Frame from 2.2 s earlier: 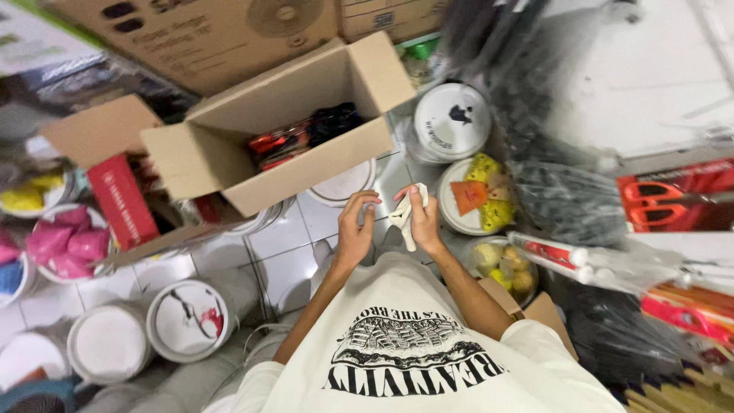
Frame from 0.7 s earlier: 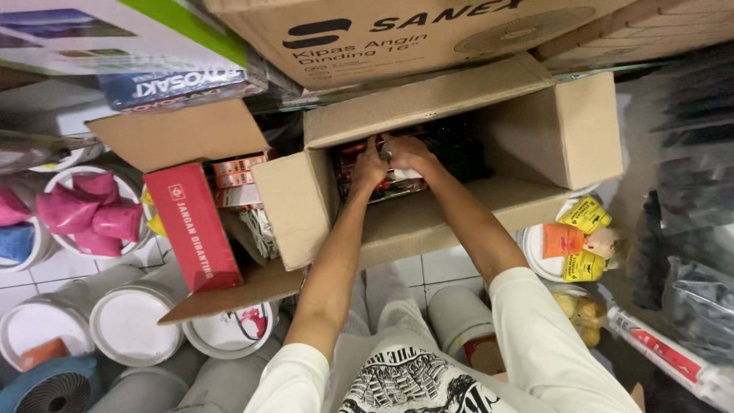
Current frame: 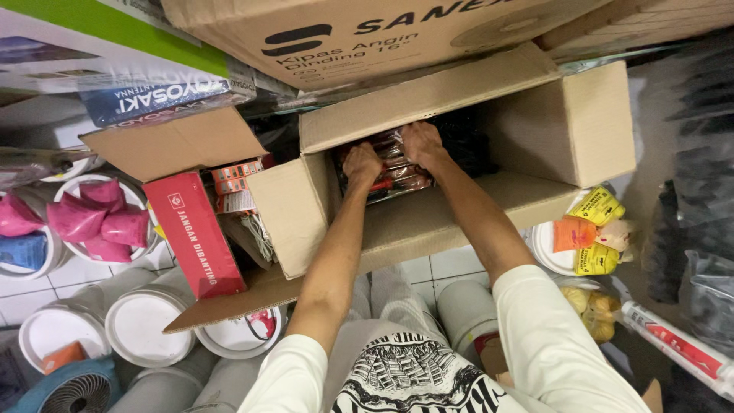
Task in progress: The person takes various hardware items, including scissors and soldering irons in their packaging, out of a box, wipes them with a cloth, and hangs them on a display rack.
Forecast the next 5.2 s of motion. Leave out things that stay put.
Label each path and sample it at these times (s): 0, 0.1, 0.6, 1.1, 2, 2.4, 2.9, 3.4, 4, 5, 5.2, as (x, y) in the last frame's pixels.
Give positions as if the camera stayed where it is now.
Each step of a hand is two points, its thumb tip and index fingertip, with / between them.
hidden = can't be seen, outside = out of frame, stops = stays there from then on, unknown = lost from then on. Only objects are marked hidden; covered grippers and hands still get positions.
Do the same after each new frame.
cream wiping cloth: (414, 183) (417, 185) (438, 199) (477, 312) (523, 371) (476, 412) (478, 391) outside (538, 388) outside outside
red Camel scissors pack: (391, 149) (392, 148) (413, 205) (427, 256) (436, 318) (442, 323) (434, 332) (402, 321) (442, 345) (406, 296) (370, 287)
left hand: (370, 155)/(369, 156) (371, 150)/(368, 150) (391, 223)/(384, 214) (389, 281)/(395, 248) (409, 388)/(410, 319) (410, 395)/(412, 321) (409, 403)/(405, 326) (388, 391)/(387, 332) outside/(412, 340) (415, 376)/(398, 317) (389, 361)/(367, 305)
right hand: (402, 150)/(413, 137) (410, 143)/(412, 138) (448, 212)/(439, 200) (513, 289)/(496, 278) (510, 344)/(538, 361) (474, 385)/(489, 399) (467, 376)/(502, 386) outside (519, 370)/(550, 380) (468, 401)/(490, 408) (439, 405)/(462, 410)

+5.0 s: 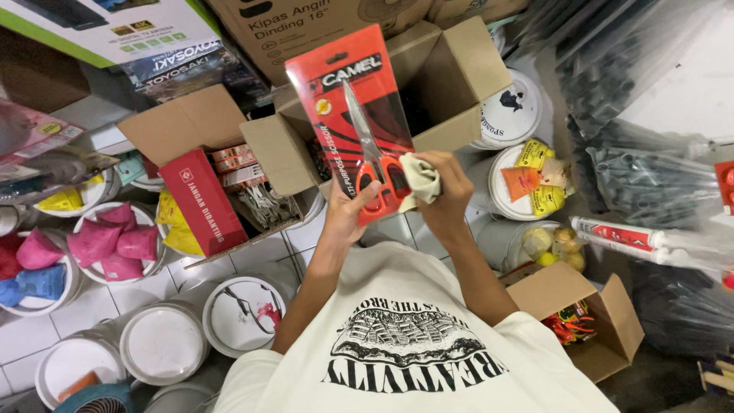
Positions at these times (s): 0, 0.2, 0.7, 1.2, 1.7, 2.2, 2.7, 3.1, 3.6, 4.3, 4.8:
cream wiping cloth: (420, 181) (402, 192) (405, 196) (386, 200) (380, 208) (426, 174) (421, 175) (415, 172) (410, 173) (410, 172) (417, 173)
red Camel scissors pack: (357, 125) (330, 119) (330, 113) (322, 116) (307, 120) (301, 120) (295, 115) (296, 115) (295, 118) (316, 134) (298, 117)
left hand: (377, 186)/(358, 153) (355, 174)/(334, 147) (360, 169)/(337, 141) (354, 171)/(334, 148) (343, 160)/(329, 145) (338, 160)/(334, 147) (345, 160)/(337, 149) (356, 165)/(345, 154) (353, 166)/(347, 158) (369, 174)/(365, 169) (351, 162)/(341, 156)
right hand: (411, 178)/(418, 158) (394, 191)/(403, 169) (392, 200)/(401, 174) (379, 198)/(384, 174) (372, 209)/(381, 186) (412, 162)/(418, 149) (408, 178)/(407, 153) (395, 160)/(395, 151) (396, 158)/(394, 156) (394, 158)/(400, 157) (400, 162)/(401, 153)

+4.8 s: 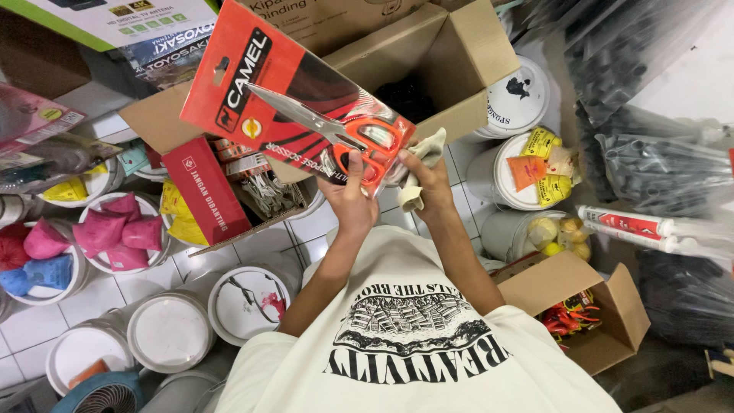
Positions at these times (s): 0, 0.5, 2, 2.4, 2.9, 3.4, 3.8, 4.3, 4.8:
cream wiping cloth: (421, 164) (422, 165) (469, 167) (405, 214) (378, 198) (393, 182) (383, 181) (393, 161) (385, 176)
red Camel scissors pack: (298, 106) (316, 110) (385, 128) (354, 121) (364, 124) (374, 115) (382, 98) (396, 116) (426, 122)
left hand: (354, 153)/(343, 146) (348, 145)/(346, 135) (355, 144)/(413, 128) (321, 137)/(383, 120) (334, 140)/(392, 133) (345, 138)/(401, 136) (361, 138)/(394, 129) (359, 124)/(385, 150) (368, 134)/(397, 167)
right hand: (403, 153)/(405, 143) (409, 156)/(404, 146) (465, 162)/(467, 150) (396, 208)/(396, 190) (367, 202)/(373, 178) (386, 173)/(388, 158) (369, 178)/(382, 157) (379, 159)/(382, 149) (378, 167)/(383, 146)

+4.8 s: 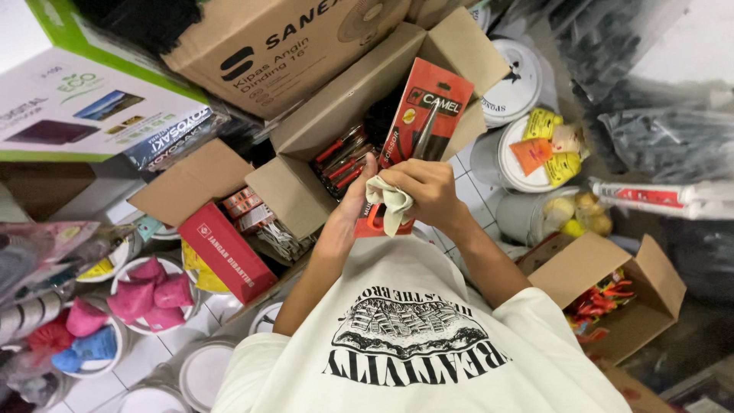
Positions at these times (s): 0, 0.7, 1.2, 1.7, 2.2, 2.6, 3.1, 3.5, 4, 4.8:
cream wiping cloth: (390, 202) (515, 165) (647, 199) outside outside outside outside outside outside outside
red Camel scissors pack: (417, 138) (430, 205) (504, 206) (555, 237) (602, 262) (644, 249) (699, 211) (706, 210) (710, 209) (711, 197)
left hand: (366, 162)/(400, 185) (426, 217)/(459, 208) (513, 231)/(540, 222) (612, 237)/(615, 237) (731, 258)/(724, 261) outside outside outside outside outside
right hand: (382, 195)/(382, 176) (508, 150)/(520, 150) (653, 177)/(663, 182) (732, 263)/outside outside outside outside outside outside outside

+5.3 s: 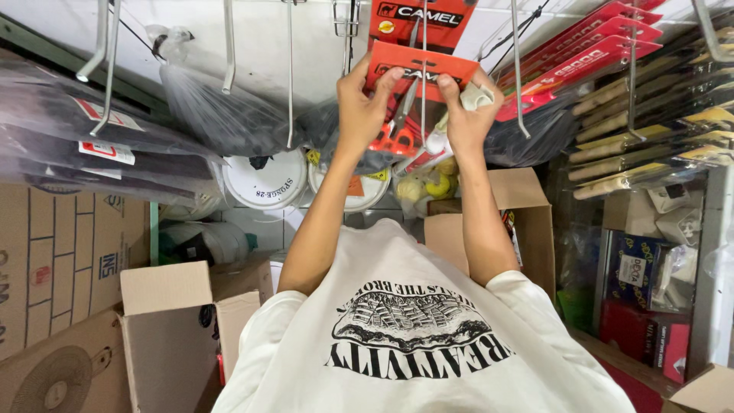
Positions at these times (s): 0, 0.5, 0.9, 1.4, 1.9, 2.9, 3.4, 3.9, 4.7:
cream wiping cloth: (477, 95) (469, 73) (469, 52) (469, 91) (416, 237) outside outside outside (128, 375)
red Camel scissors pack: (411, 95) (414, 67) (418, 45) (423, 41) (422, 79) stops
left hand: (398, 69)/(395, 55) (400, 47)/(386, 27) (399, 24)/(385, 16) (395, 74)/(375, 53) (385, 235)/(381, 220) outside outside outside (197, 374)/(186, 365)
right hand: (441, 76)/(445, 74) (439, 56)/(458, 49) (442, 28)/(463, 37) (449, 77)/(464, 75) (401, 227)/(409, 217) outside outside outside (127, 375)/(119, 362)

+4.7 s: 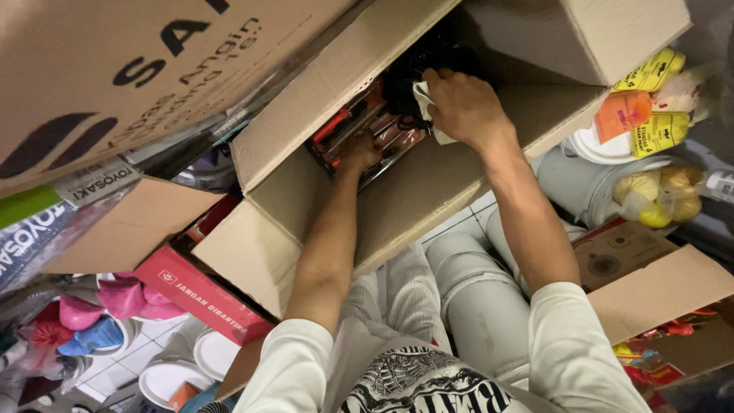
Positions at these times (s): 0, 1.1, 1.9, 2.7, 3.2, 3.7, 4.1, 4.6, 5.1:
cream wiping cloth: (429, 108) (498, 91) outside outside outside outside outside outside outside
packaged red-handled soldering iron: (384, 143) (368, 159) (662, 369) outside outside outside outside outside outside
left hand: (381, 153)/(369, 130) (362, 176)/(364, 135) outside/(632, 337) outside outside outside outside outside outside
right hand: (433, 108)/(433, 81) (513, 71)/(518, 56) outside outside outside outside outside outside outside

